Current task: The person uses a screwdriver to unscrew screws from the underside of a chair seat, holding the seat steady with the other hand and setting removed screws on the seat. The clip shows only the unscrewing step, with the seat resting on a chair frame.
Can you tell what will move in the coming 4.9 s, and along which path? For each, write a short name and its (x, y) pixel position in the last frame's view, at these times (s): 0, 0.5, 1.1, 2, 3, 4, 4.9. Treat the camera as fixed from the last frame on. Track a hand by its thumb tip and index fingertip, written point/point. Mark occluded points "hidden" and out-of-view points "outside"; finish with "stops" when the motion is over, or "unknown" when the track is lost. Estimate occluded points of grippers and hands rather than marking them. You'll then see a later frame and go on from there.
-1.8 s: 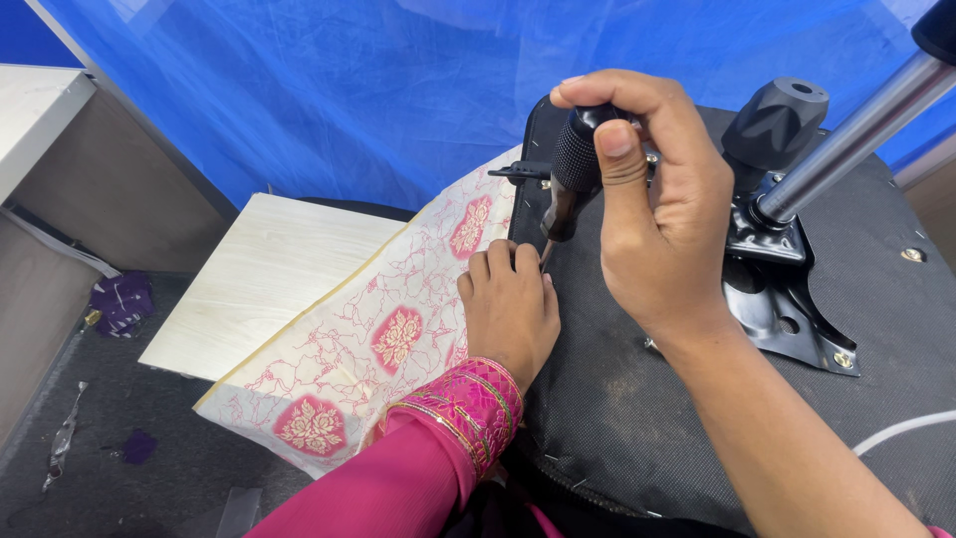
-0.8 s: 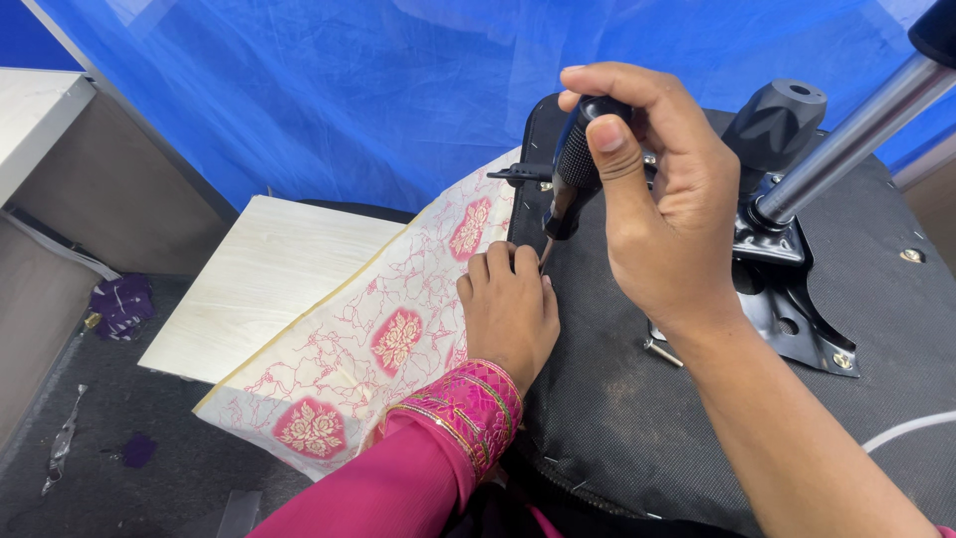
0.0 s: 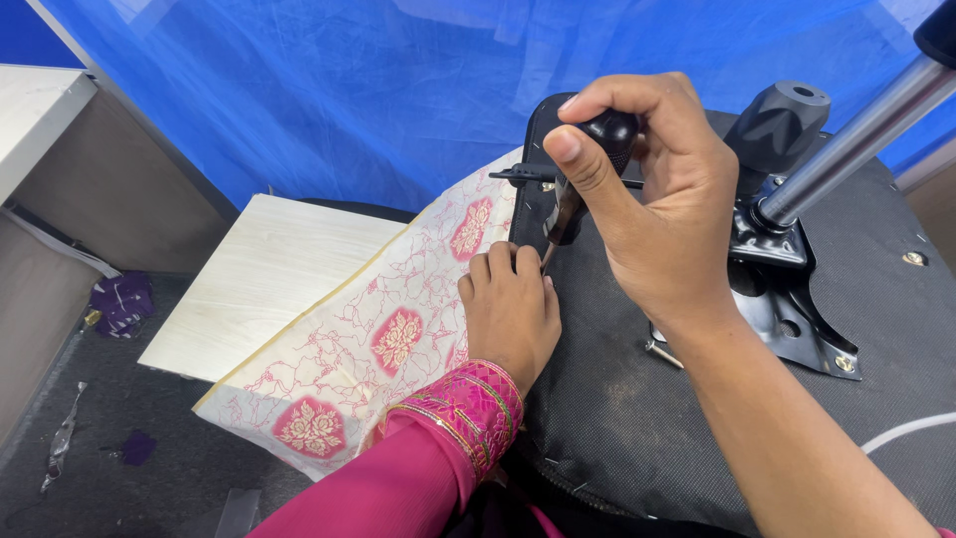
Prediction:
black-handled screwdriver: (575, 191) (579, 179) (593, 193) (592, 198) (586, 188) (593, 179) (585, 186)
right hand: (550, 137)/(570, 121) (600, 116)/(572, 89) (642, 101)/(604, 144) (606, 120)/(596, 177) (630, 93)/(581, 139) (651, 88)/(590, 120) (648, 106)/(588, 130)

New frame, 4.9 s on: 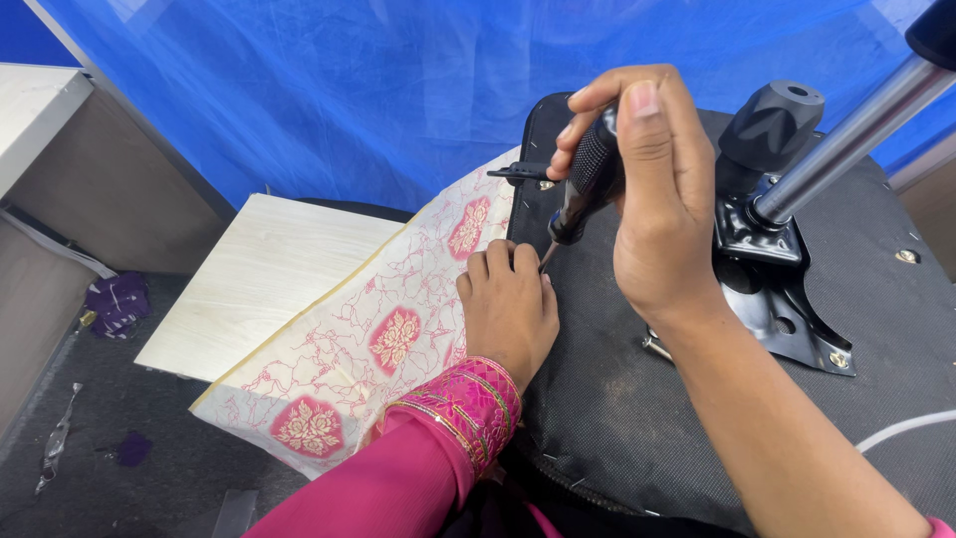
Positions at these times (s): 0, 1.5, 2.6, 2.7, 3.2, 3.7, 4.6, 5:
black-handled screwdriver: (587, 182) (582, 169) (569, 199) (573, 196) (579, 174) (595, 174) (592, 178) (595, 185)
right hand: (650, 103)/(590, 126) (651, 62)/(578, 94) (612, 113)/(555, 186) (622, 102)/(566, 180) (605, 77)/(602, 99) (645, 67)/(607, 109) (632, 83)/(601, 129) (626, 96)/(600, 159)

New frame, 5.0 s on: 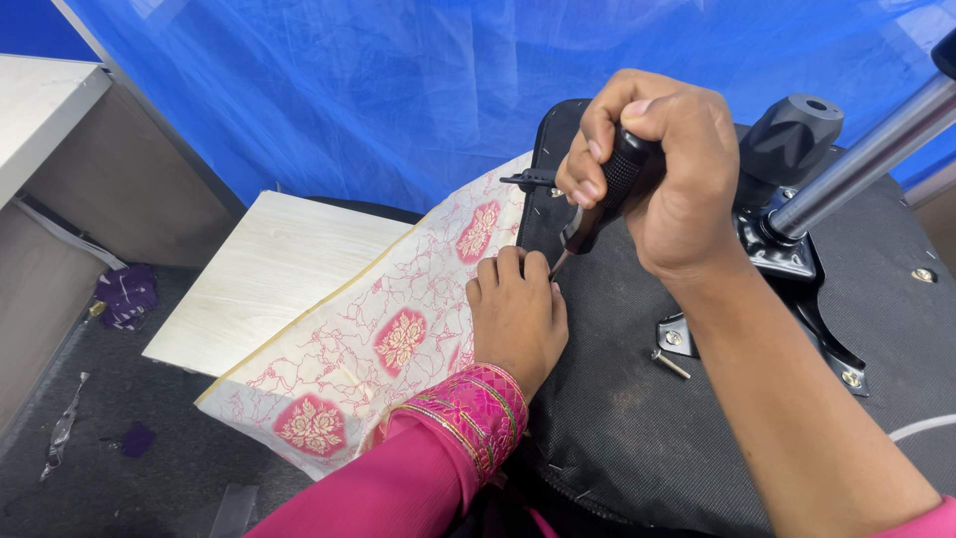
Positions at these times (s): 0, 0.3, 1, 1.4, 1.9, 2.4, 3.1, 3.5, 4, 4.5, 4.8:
black-handled screwdriver: (611, 194) (621, 202) (584, 184) (573, 193) (620, 200) (589, 190) (604, 187) (605, 194) (597, 186) (569, 192) (582, 199)
right hand: (645, 106)/(616, 169) (654, 109)/(634, 184) (584, 117)/(581, 96) (625, 102)/(558, 131) (696, 103)/(630, 172) (669, 79)/(612, 127) (682, 51)/(619, 141) (649, 70)/(623, 130) (680, 56)/(602, 138) (604, 60)/(554, 162) (624, 80)/(573, 181)

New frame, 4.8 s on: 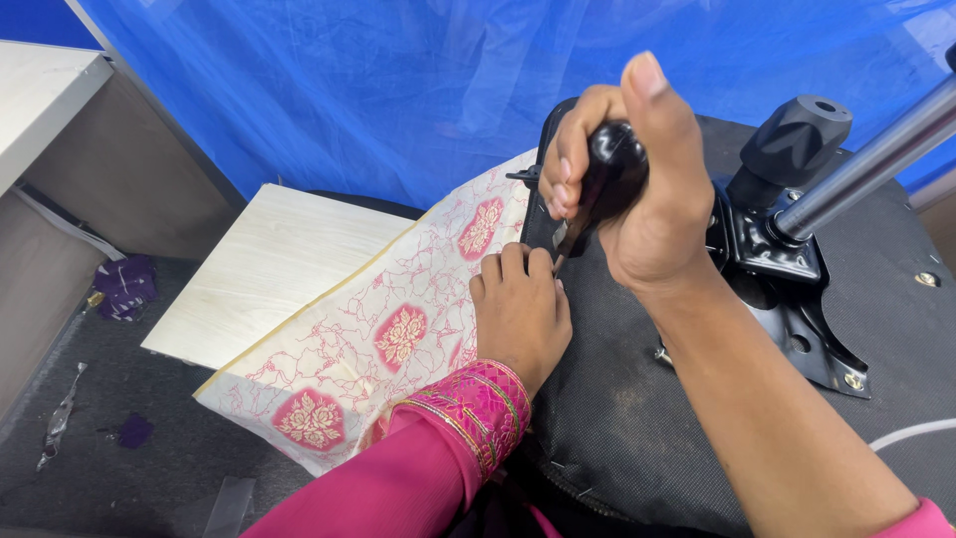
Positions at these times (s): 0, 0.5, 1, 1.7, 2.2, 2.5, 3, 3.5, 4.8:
black-handled screwdriver: (593, 194) (597, 185) (616, 182) (605, 185) (607, 180) (566, 191) (585, 179) (613, 181) (666, 206)
left hand: (556, 284)/(544, 268) (554, 283)/(541, 266) (554, 283)/(541, 266) (555, 285)/(540, 265) (556, 285)/(541, 267) (558, 287)/(544, 267) (556, 286)/(541, 266) (569, 265)/(567, 236) (591, 257)/(589, 247)
right hand: (639, 73)/(584, 176) (646, 83)/(628, 120) (698, 71)/(636, 122) (657, 76)/(611, 137) (644, 67)/(608, 143) (575, 83)/(560, 133) (646, 74)/(589, 111) (684, 59)/(625, 121) (597, 249)/(586, 218)

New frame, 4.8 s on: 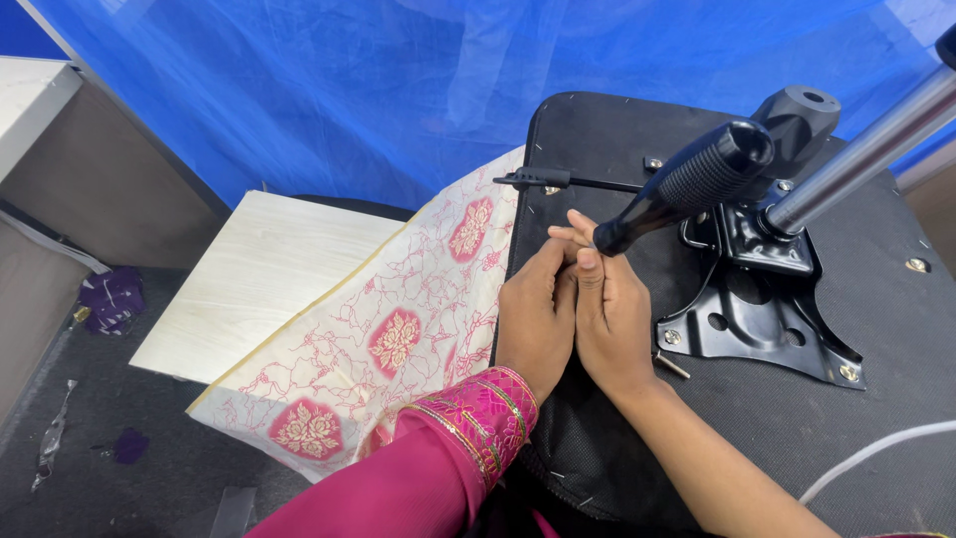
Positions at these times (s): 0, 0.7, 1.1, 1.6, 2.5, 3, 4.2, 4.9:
black-handled screwdriver: (651, 206) (623, 191) (591, 184) (577, 174) (583, 201) (591, 207) (592, 193) (614, 200)
left hand: (579, 259)/(577, 249) (554, 279)/(564, 257) (546, 273)/(550, 251) (562, 266)/(552, 264) (551, 286)/(550, 275) (545, 287)/(544, 270) stops
right hand: (585, 251)/(573, 220) (568, 250)/(552, 247) (545, 258)/(541, 248) (616, 112)/(660, 33) (580, 134)/(609, 117) (626, 128)/(621, 122) (648, 112)/(626, 96) (669, 134)/(665, 126)

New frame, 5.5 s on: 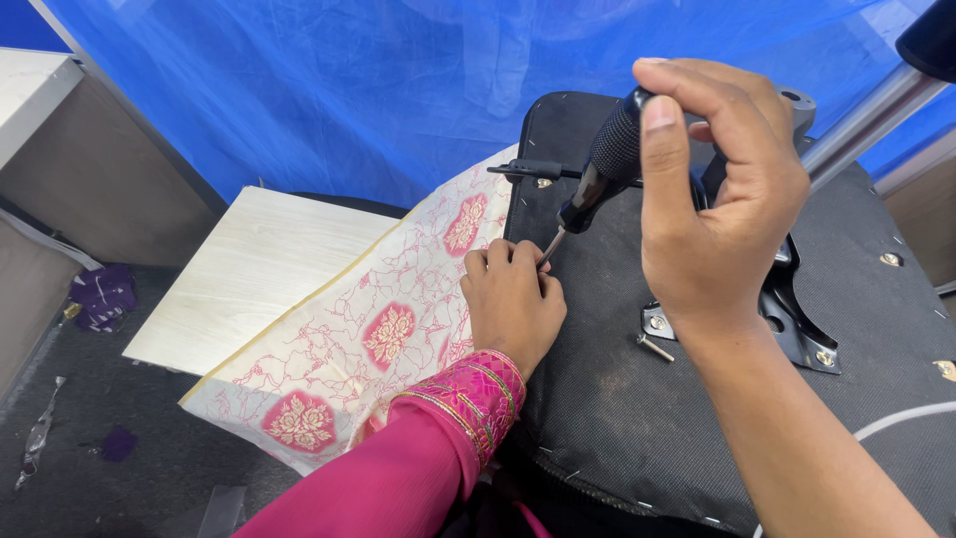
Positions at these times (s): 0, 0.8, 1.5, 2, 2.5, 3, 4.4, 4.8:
right hand: (645, 108)/(642, 86) (605, 110)/(637, 101) (646, 105)/(655, 84) (623, 114)/(647, 112) (643, 123)/(646, 108) (646, 135)/(643, 123) (600, 130)/(641, 114) (661, 130)/(646, 98)

